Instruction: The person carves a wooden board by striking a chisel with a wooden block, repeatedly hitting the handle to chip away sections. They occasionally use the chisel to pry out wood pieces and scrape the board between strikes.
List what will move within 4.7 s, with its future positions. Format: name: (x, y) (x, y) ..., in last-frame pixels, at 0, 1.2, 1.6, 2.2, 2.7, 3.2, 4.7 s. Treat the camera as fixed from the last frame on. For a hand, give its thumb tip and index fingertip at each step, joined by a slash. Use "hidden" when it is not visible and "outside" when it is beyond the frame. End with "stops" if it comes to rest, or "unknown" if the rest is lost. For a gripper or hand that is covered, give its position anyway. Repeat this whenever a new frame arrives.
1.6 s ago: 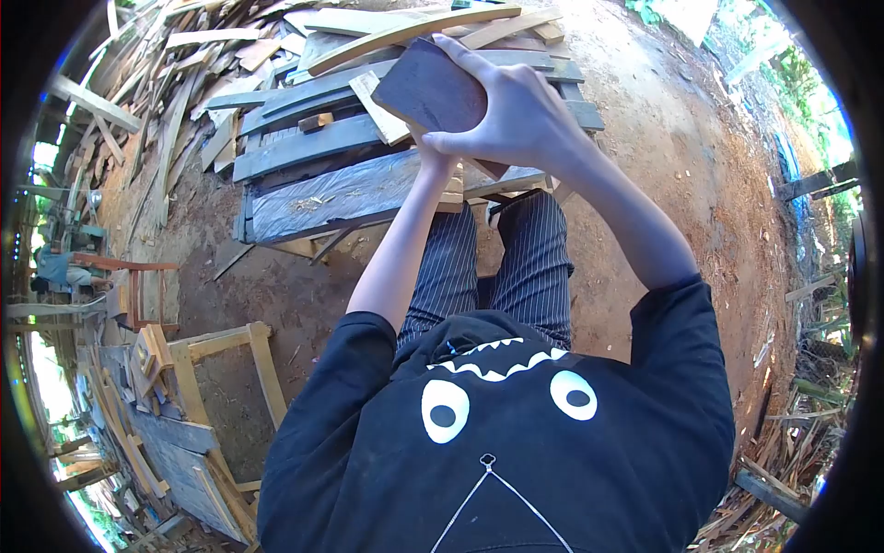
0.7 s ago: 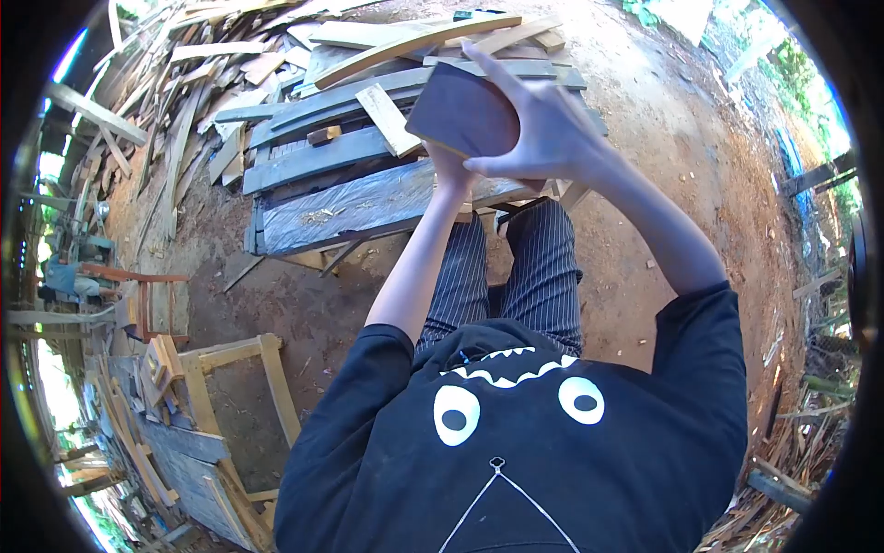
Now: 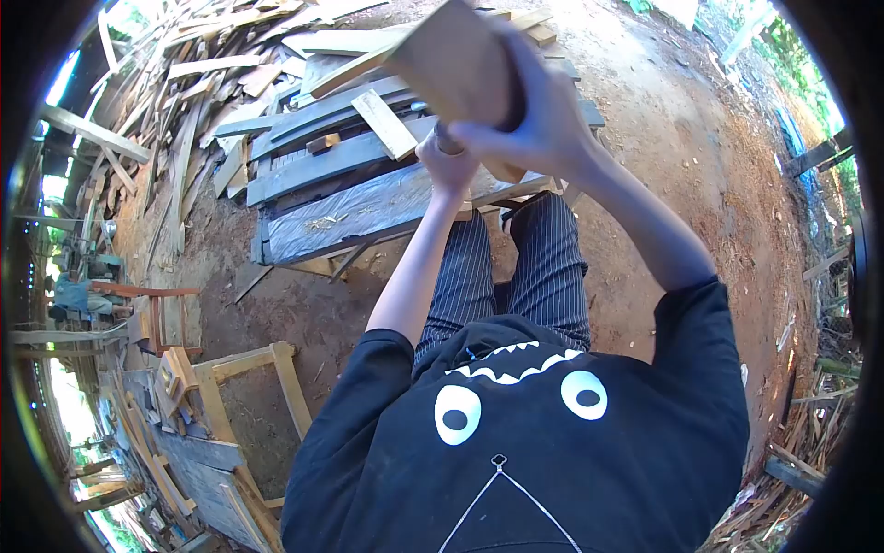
wooden striking block: (459, 72) (470, 139) (580, 180) (617, 197) (627, 181) (629, 188) (540, 108)
chisel with wooden handle: (447, 138) hidden (481, 193) (514, 181) (509, 157) (514, 159) (490, 137)
left hand: (464, 128)/(461, 125) (501, 163)/(495, 153) (501, 176)/(498, 165) (543, 177)/(531, 154) (534, 155)/(523, 132) (538, 163)/(528, 136) (510, 118)/(508, 106)
right hand: (455, 149)/(470, 45) (475, 194)/(493, 88) (547, 229)/(619, 138) (610, 212)/(629, 169) (624, 215)/(632, 144) (621, 205)/(650, 147) (534, 116)/(555, 71)

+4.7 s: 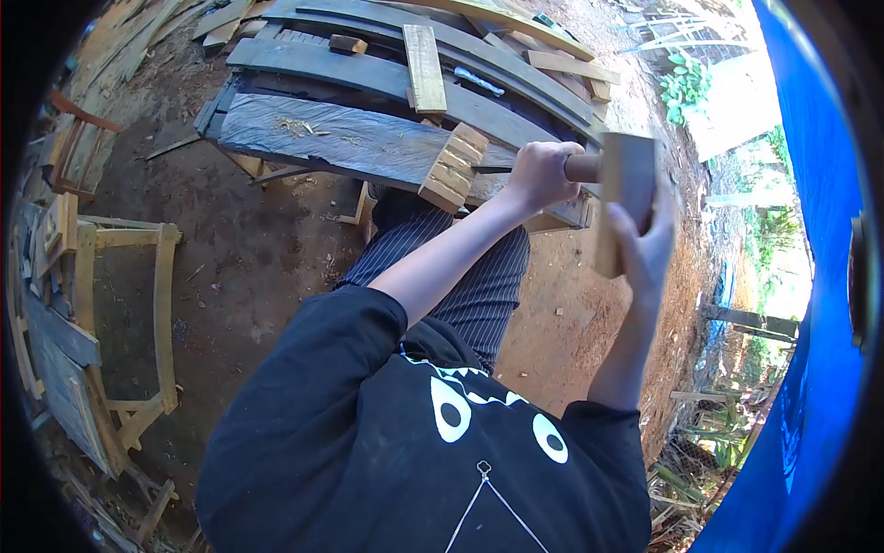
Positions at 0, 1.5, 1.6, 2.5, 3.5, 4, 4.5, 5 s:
wooden striking block: (626, 194) (591, 243) (625, 265) (605, 266) (620, 288) (655, 274) (657, 257) (689, 188)
chisel with wooden handle: (548, 169) (537, 205) (536, 216) (543, 202) (536, 212) (549, 152) (538, 135) (549, 126)
left hand: (579, 169)/(586, 158) (568, 217)/(573, 194) (563, 223)/(568, 202) (568, 211)/(572, 190) (561, 218)/(570, 203) (575, 152)/(580, 140) (566, 128)/(570, 117) (573, 119)/(574, 113)
right hand: (625, 201)/(654, 175) (562, 262)/(629, 222) (587, 282)/(659, 245) (549, 275)/(620, 257) (611, 297)/(649, 270) (652, 280)/(677, 257) (658, 263)/(675, 238) (689, 193)/(731, 167)

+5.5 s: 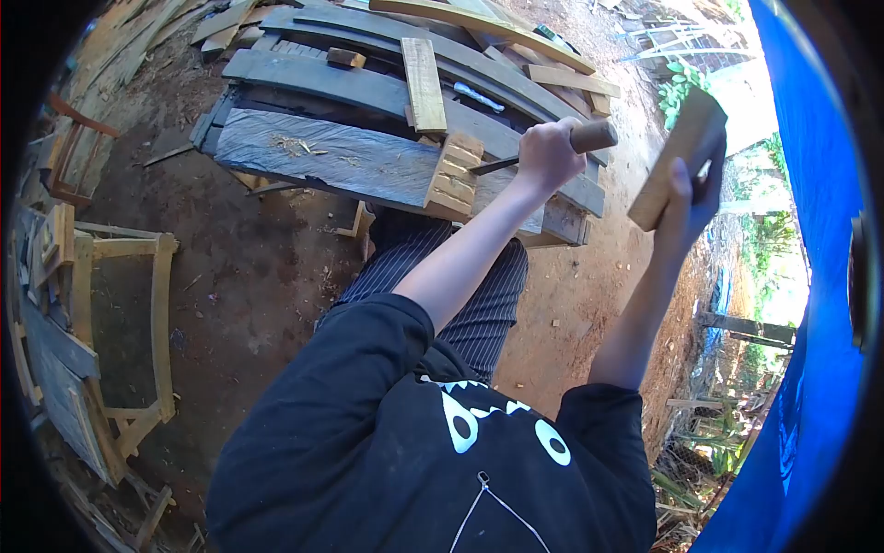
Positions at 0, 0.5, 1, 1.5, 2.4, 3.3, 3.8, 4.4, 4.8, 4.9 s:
wooden striking block: (680, 158) (679, 177) (688, 186) (614, 173) (708, 219) (651, 181) (683, 231) (622, 230) (644, 260) (667, 294)
chisel with wooden handle: (552, 148) (554, 139) (556, 153) (547, 159) (550, 155) (550, 163) (553, 182) (550, 192) (546, 205) (544, 210)
left hand: (580, 139)/(580, 133) (578, 126)/(581, 119) (583, 143)/(585, 135) (584, 150)/(583, 143) (576, 145)/(577, 138) (575, 156)/(578, 147) (579, 180)/(584, 168) (577, 196)/(581, 177) (572, 210)/(579, 189) (569, 214)/(575, 195)
right hand: (673, 154)/(717, 136) (674, 175)/(715, 159) (686, 186)/(728, 161) (599, 183)/(654, 142) (699, 230)/(701, 193) (642, 189)/(682, 141) (678, 235)/(725, 204) (610, 241)/(675, 201) (630, 273)/(693, 249) (655, 296)/(706, 272)

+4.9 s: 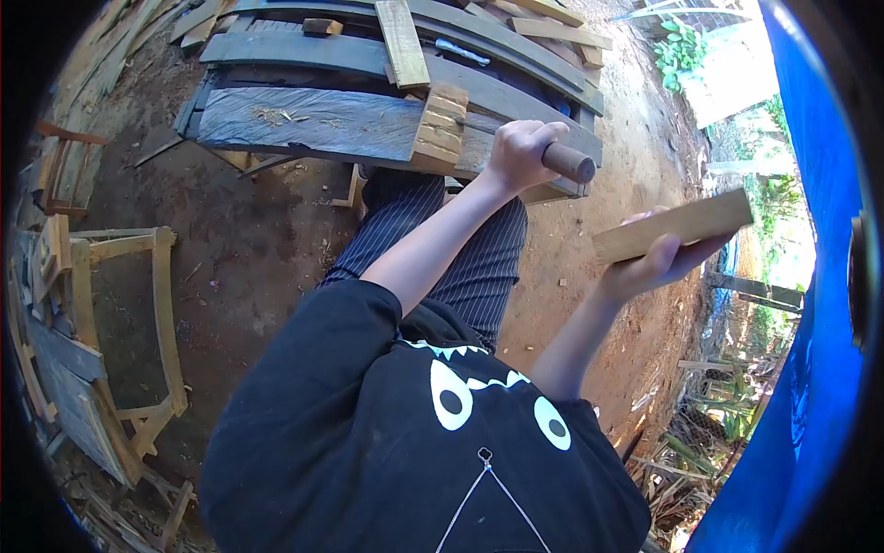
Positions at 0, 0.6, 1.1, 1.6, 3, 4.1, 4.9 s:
wooden striking block: (674, 227) (625, 241) (613, 233) (642, 210) (603, 86) (624, 103) (649, 180)
chisel with wooden handle: (535, 149) (529, 158) (535, 115) (527, 77) (529, 98) (524, 109) (518, 139)
left hand: (561, 153)/(566, 132) (560, 164)/(565, 144) (563, 110)/(571, 97) (549, 64)/(551, 61) (559, 87)/(560, 75) (554, 102)/(556, 87) (556, 143)/(552, 118)
right hand: (661, 224)/(715, 205) (607, 255)/(682, 223) (594, 240)/(664, 218) (637, 215)/(692, 191) (589, 83)/(638, 51) (609, 116)/(659, 58) (616, 195)/(688, 149)

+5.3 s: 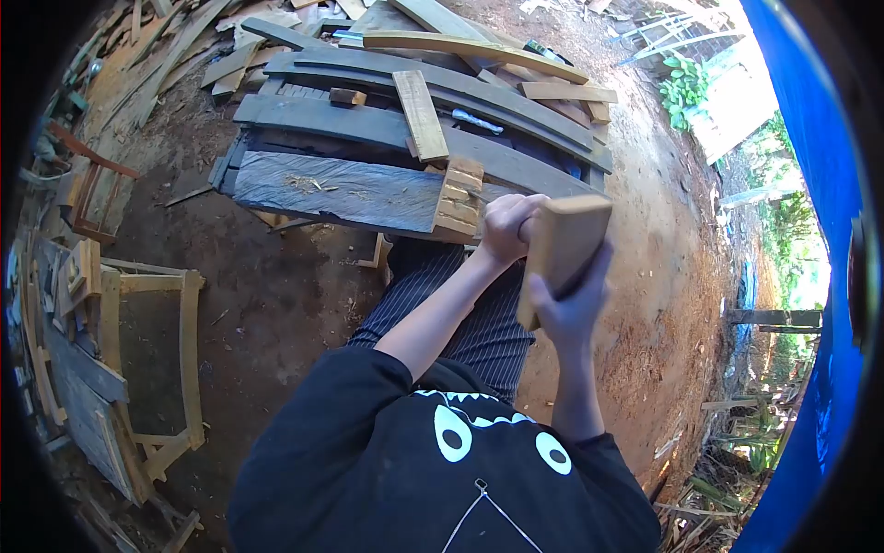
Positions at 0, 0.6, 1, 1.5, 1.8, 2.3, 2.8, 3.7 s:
wooden striking block: (564, 253) (609, 320) (590, 338) (555, 313) (576, 318) (616, 307) (641, 279) (615, 311)
chisel with wooden handle: (514, 221) (512, 240) (510, 247) (513, 252) (541, 215) (542, 205) (543, 213) (528, 268)
left hand: (549, 217)/(546, 203) (536, 223)/(537, 216) (527, 231)/(533, 226) (540, 250)/(542, 240) (573, 218)/(573, 203) (566, 206)/(569, 187) (570, 219)/(569, 196) (548, 263)/(557, 251)
right hand: (549, 294)/(629, 241) (553, 326)/(620, 270) (525, 342)/(600, 288) (511, 338)/(590, 291) (545, 340)/(608, 298) (599, 324)/(644, 287) (625, 289)/(689, 253) (588, 325)/(660, 298)

